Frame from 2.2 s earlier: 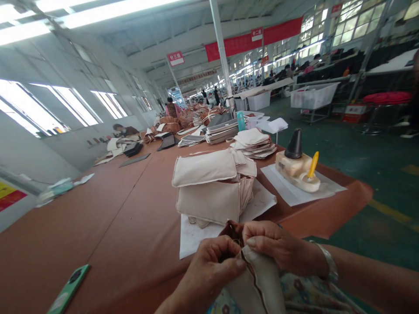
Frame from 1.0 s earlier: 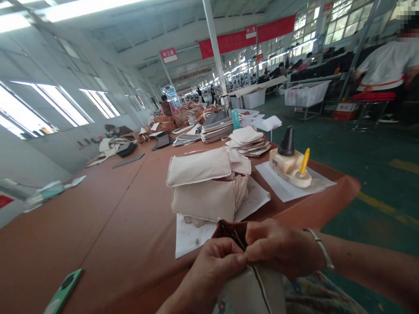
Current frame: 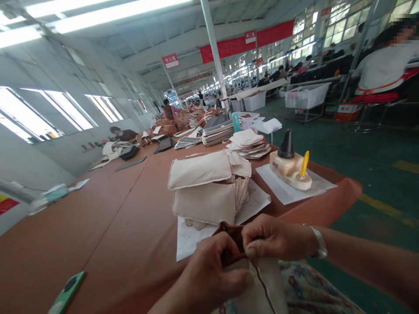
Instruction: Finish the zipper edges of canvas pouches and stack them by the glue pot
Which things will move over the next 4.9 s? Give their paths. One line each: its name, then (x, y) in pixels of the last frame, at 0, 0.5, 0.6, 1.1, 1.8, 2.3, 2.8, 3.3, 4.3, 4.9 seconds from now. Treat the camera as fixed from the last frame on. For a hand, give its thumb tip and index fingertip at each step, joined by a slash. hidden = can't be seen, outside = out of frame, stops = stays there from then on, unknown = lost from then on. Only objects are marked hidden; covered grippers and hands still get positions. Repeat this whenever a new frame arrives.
cream canvas zipper pouch: (257, 283) (252, 283) (254, 284) (259, 287) (235, 293) (240, 282) (243, 279) (246, 276) (252, 275) (254, 278)
left hand: (244, 274)/(235, 266) (245, 262)/(243, 266) (246, 268)/(243, 267) (240, 280)/(233, 287) (208, 281)/(207, 280) (239, 280)/(236, 268) (237, 264)/(234, 266) (238, 257)/(234, 257) (245, 250)/(241, 255) (239, 253)/(239, 261)
right hand: (249, 257)/(254, 263) (249, 260)/(256, 265) (251, 261)/(257, 264) (256, 246)/(265, 255) (239, 280)/(242, 267) (241, 250)/(232, 238) (239, 250)/(241, 254) (239, 246)/(242, 254) (244, 247)/(245, 251) (244, 253)/(242, 251)

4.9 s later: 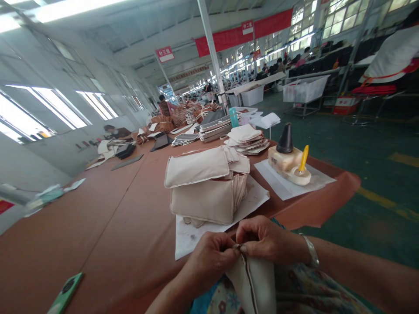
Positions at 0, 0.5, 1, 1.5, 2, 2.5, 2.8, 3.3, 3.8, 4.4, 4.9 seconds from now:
cream canvas zipper pouch: (253, 279) (253, 287) (257, 286) (257, 286) (256, 280) (260, 279) stops
left hand: (238, 253)/(238, 261) (244, 258)/(245, 269) (242, 265)/(246, 273) (240, 262)/(244, 270) (234, 269)/(232, 249) (232, 254)/(239, 252) (234, 253)/(241, 255) (233, 247)/(240, 253) (230, 261)/(238, 262) (241, 251)/(233, 265) (242, 273)/(233, 282)
right hand: (243, 253)/(240, 251) (250, 257)/(244, 266) (257, 234)/(252, 242) (257, 266)/(256, 267) (243, 249)/(245, 256) (244, 244)/(241, 250) (244, 243)/(243, 251) (247, 247)/(243, 253) (252, 244)/(252, 251) (253, 249)/(257, 254) (256, 252)/(264, 259)

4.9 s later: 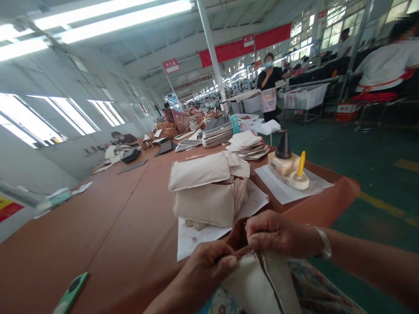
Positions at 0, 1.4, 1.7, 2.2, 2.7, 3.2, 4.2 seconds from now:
cream canvas zipper pouch: (259, 279) (227, 127) (242, 138) stops
cream canvas zipper pouch: (199, 171) (199, 171) (196, 172) (189, 171) (197, 245) (229, 287) (245, 275)
left hand: (238, 265)/(230, 275) (184, 207)/(181, 194) (207, 157)/(204, 152) (188, 152)/(186, 153) (189, 223)/(187, 218) (221, 261)/(213, 266) (232, 250)/(230, 253)
right hand: (250, 245)/(258, 253) (238, 114)/(238, 116) (229, 147)/(227, 143) (220, 163)/(221, 160) (189, 209)/(179, 203) (217, 268)/(211, 265) (235, 241)/(238, 247)

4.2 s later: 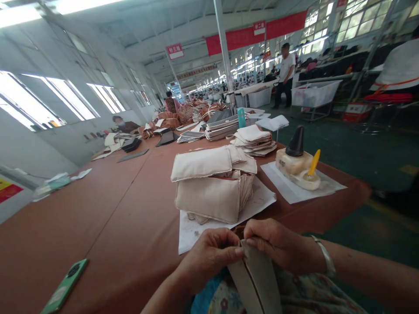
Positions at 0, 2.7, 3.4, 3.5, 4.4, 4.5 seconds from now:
cream canvas zipper pouch: (255, 277) hidden hidden (249, 260) (261, 284) (265, 288)
left hand: (246, 253)/(242, 254) (257, 149)/(261, 150) unknown

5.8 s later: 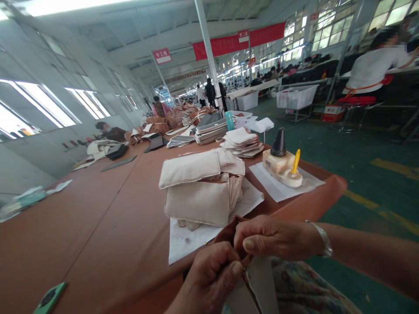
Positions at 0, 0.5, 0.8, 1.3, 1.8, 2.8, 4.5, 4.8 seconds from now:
cream canvas zipper pouch: (253, 281) (251, 283) (255, 283) (233, 302) (232, 283) (244, 283) (247, 289) (250, 292)
left hand: (244, 265)/(236, 283) (227, 260)/(227, 281) (234, 281)/(225, 285) (238, 294)/(222, 306) (202, 311)/(200, 290) (229, 266)/(231, 268) (233, 264)/(232, 269) (242, 264)/(236, 273)
right hand: (245, 252)/(246, 263) (247, 267)/(258, 269) (247, 258)/(256, 259) (244, 303)/(218, 263) (252, 269)/(249, 258) (233, 251)/(238, 258) (244, 263)/(239, 268) unknown

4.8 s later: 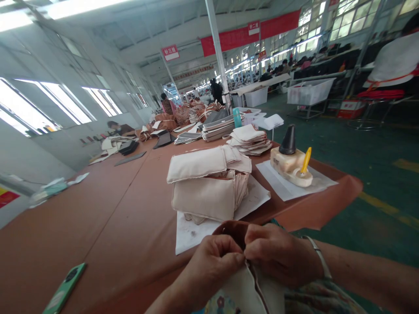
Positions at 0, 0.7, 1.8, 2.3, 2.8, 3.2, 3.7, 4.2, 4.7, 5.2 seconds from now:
cream canvas zipper pouch: (253, 285) (254, 279) (246, 261) (189, 192) (247, 130) stops
cream canvas zipper pouch: (197, 164) (197, 164) (197, 164) (197, 164) (194, 164) (195, 162) (165, 210) (203, 288) (228, 299) (238, 281)

